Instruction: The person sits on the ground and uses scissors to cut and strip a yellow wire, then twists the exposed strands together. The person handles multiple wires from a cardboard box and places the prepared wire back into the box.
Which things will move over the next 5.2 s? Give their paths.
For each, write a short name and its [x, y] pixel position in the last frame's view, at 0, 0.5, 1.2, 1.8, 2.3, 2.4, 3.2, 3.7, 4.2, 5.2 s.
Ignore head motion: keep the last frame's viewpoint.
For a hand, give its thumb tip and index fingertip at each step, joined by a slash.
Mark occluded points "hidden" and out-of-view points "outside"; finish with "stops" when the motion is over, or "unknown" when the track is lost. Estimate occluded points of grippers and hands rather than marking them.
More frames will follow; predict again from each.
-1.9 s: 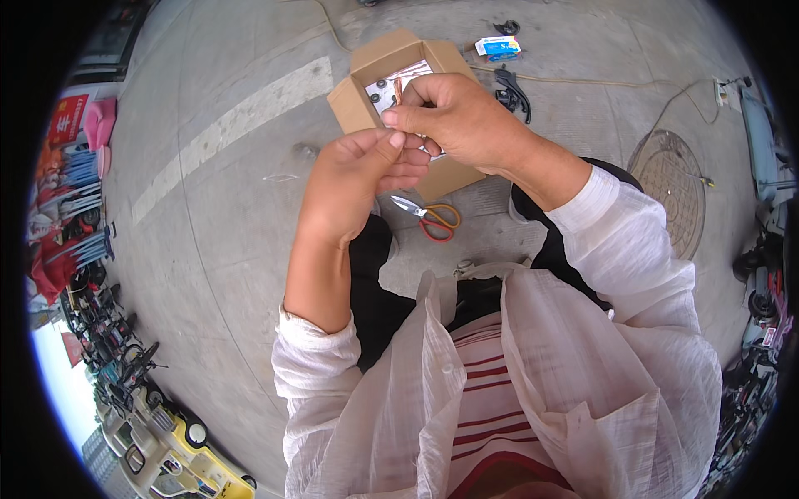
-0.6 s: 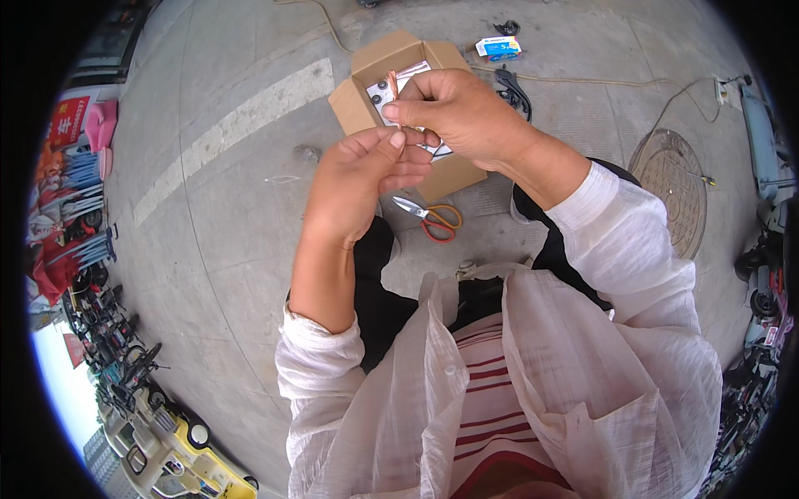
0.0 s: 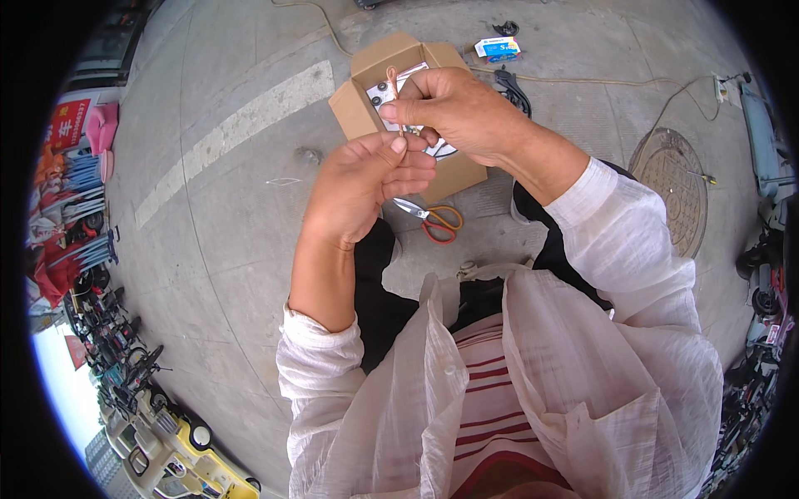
bare twisted copper wire: [397, 105] [410, 92] [400, 103] [403, 101] [397, 99] [397, 98] [394, 109] [397, 105] [408, 67] [407, 64]
tangle of colored wires: [437, 146] [437, 146] [437, 146] [437, 146] [437, 146] [437, 146] [437, 146] [437, 146] [437, 146] [437, 76]
left hand: [398, 134]/[421, 145] [384, 126]/[411, 133] [409, 148]/[403, 135] [399, 135]/[417, 133] [401, 139]/[409, 147] [402, 137]/[404, 145] [386, 140]/[389, 146] [393, 130]/[389, 136] [399, 84]/[392, 86] [424, 121]/[426, 117]
right hand: [380, 110]/[398, 122] [391, 78]/[404, 98] [383, 107]/[398, 127] [383, 94]/[395, 114] [381, 117]/[403, 133] [381, 114]/[407, 129] [440, 57]/[437, 61] [569, 83]/[558, 91] [560, 111]/[555, 120] [552, 127]/[549, 137]

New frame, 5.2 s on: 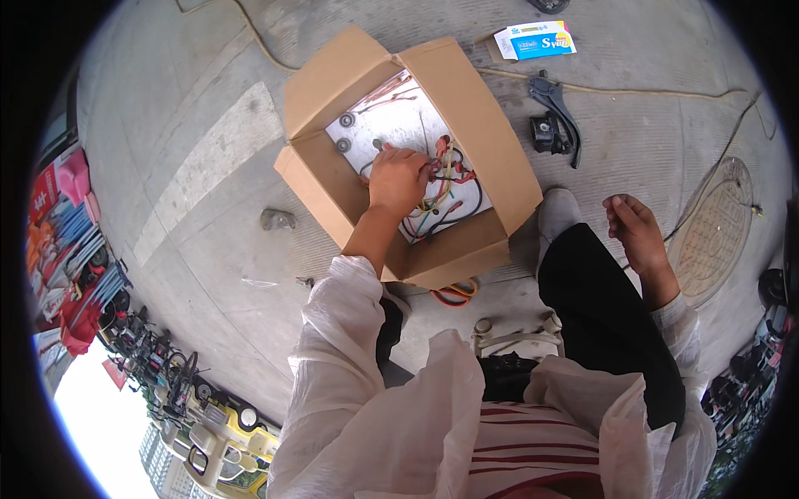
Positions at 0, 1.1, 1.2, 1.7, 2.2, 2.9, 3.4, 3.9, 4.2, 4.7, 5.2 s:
short red wire: hidden hidden hidden [394, 166] [372, 164] [342, 145] [351, 145] stops
tangle of colored wires: [439, 182] [436, 185] [434, 186] [426, 185] [415, 177] stops
left hand: [422, 165]/[424, 158] [422, 164]/[416, 163] [418, 163]/[413, 160] [385, 165]/[384, 158] [381, 159]/[386, 154] [352, 152]/[341, 153] [376, 150]/[371, 138] [401, 224]/[399, 221] [405, 220]/[400, 221] [394, 209]/[389, 206] [375, 164]/[367, 152]

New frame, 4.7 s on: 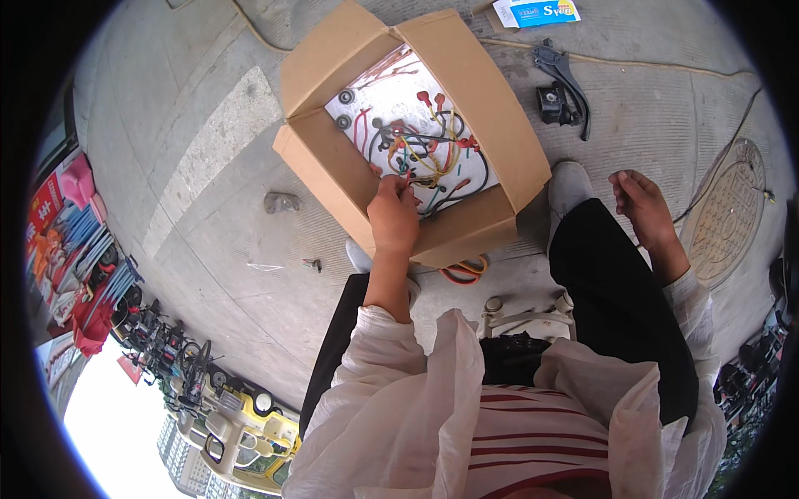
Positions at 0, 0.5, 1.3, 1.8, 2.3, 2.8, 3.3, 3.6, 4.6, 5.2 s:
yellow wire: [451, 156] [451, 156] [442, 171] [375, 158] [352, 320] outside outside outside outside [318, 472]
tangle of colored wires: [424, 150] [424, 150] [427, 155] [428, 169] stops
left hand: [406, 188]/[401, 185] [386, 142]/[377, 131] [438, 209]/[438, 199] [355, 168]/[376, 167] [330, 226]/[339, 222] [239, 461]/[263, 452] [231, 438]/[240, 437] [233, 433]/[243, 434] [346, 473]/[374, 461] [266, 449]/[270, 434]
right hand: [621, 172]/[611, 181] [621, 172]/[611, 182] [622, 172]/[612, 181] [619, 170]/[608, 178] [537, 177]/[530, 171] [394, 397]/[329, 354] [399, 392]/[352, 334] [374, 424]/[331, 376] outside/[365, 487] [457, 292]/[476, 272]

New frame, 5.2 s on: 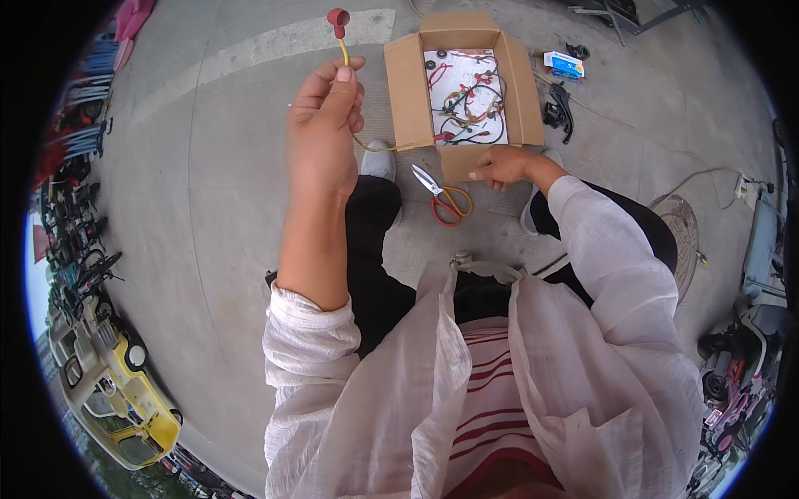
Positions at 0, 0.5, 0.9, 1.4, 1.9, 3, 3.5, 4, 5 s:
scissors with red and yellow handles: [441, 195] [439, 200] [454, 198] [478, 105] [477, 64] [481, 101] [481, 78] [470, 81] [486, 59]
yellow wire: [356, 135] [314, 148] [317, 131] [422, 67] [437, 51] [320, 61] [321, 81] [418, 53] [403, 57]
left hand: [348, 66]/[364, 64] [270, 110]/[282, 103] [323, 86]/[331, 81] [425, 67]/[421, 62] [430, 51]/[434, 45] [275, 18]/[276, 7] [266, 34]/[276, 20] [420, 53]/[421, 50] [403, 52]/[410, 64]
right hand: [470, 173]/[482, 176] [450, 209]/[450, 193] [448, 206]/[468, 203] [465, 98]/[488, 143] [457, 59]/[488, 105] [467, 89]/[483, 147] [469, 68]/[483, 121] [458, 67]/[485, 129] [482, 41]/[481, 108]

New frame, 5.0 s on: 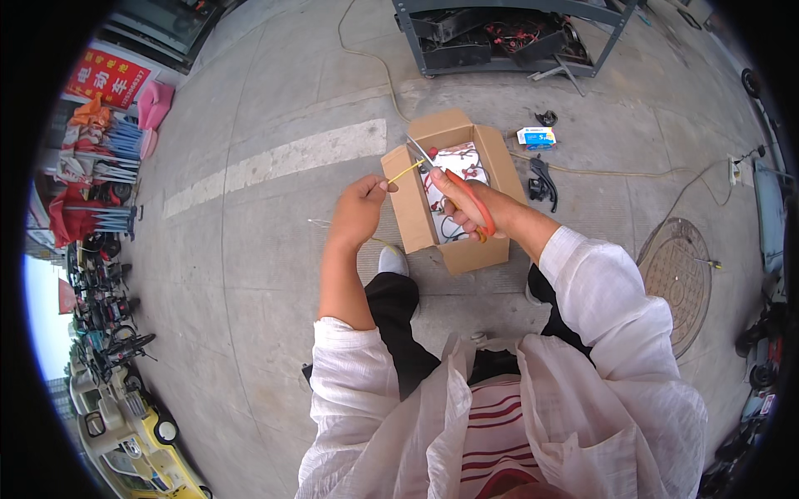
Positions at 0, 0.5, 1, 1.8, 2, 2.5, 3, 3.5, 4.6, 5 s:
scissors with red and yellow handles: [447, 175] [449, 167] [449, 182] [442, 188] [439, 191] [430, 220] [456, 275] [461, 231] [476, 216] [516, 153]
yellow wire: [387, 185] [378, 190] [376, 169] [405, 170] [403, 173] [424, 185] [431, 284] [420, 220] [453, 254] [471, 212]
short yellow wire piece: hidden hidden hidden hidden hidden [376, 259] [412, 303] [402, 268] [416, 281] [434, 251]
left hand: [386, 182]/[394, 188] [374, 173]/[388, 165] [372, 159]/[387, 156] [396, 177]/[413, 182] [395, 179]/[413, 185] [389, 195]/[419, 168] [422, 250]/[444, 272] [418, 232]/[432, 239] [448, 263]/[453, 278] [448, 256]/[444, 269]
right hand: [435, 167]/[451, 215] [436, 161]/[449, 202] [436, 176]/[464, 220] [425, 187]/[449, 228] [422, 193]/[452, 229] [435, 197]/[431, 267] [458, 256]/[458, 312] [445, 239]/[461, 261] [457, 238]/[472, 247] [495, 166]/[501, 171]

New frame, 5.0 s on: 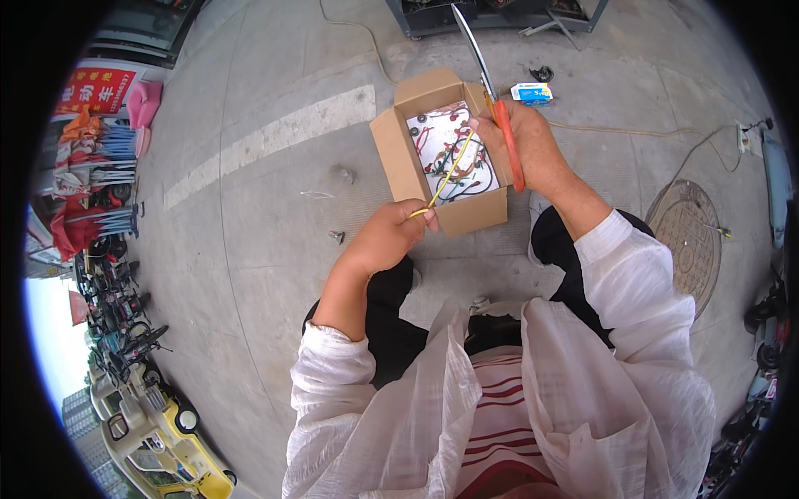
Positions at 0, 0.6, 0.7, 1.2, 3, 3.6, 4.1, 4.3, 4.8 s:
scissors with red and yellow handles: [496, 105] [469, 106] [465, 107] [434, 138] [389, 195] stops
yellow wire: [452, 171] [430, 189] [427, 190] [413, 220] [346, 183] [347, 185] [347, 194] stops
short yellow wire piece: [418, 215] [392, 269] [388, 277] [401, 257] stops
left hand: [432, 219]/[429, 232] [414, 243]/[420, 247] [401, 236]/[413, 243] [382, 225]/[392, 221] [341, 196]/[346, 187] [342, 200]/[348, 192] [341, 207]/[347, 200] [345, 210]/[354, 205] [339, 210]/[348, 207]
right hand: [472, 120]/[482, 126] [445, 130]/[462, 136] [440, 132]/[462, 141] [413, 167]/[432, 169] [380, 229]/[411, 186] [386, 233]/[412, 185] [392, 236]/[414, 190] stops

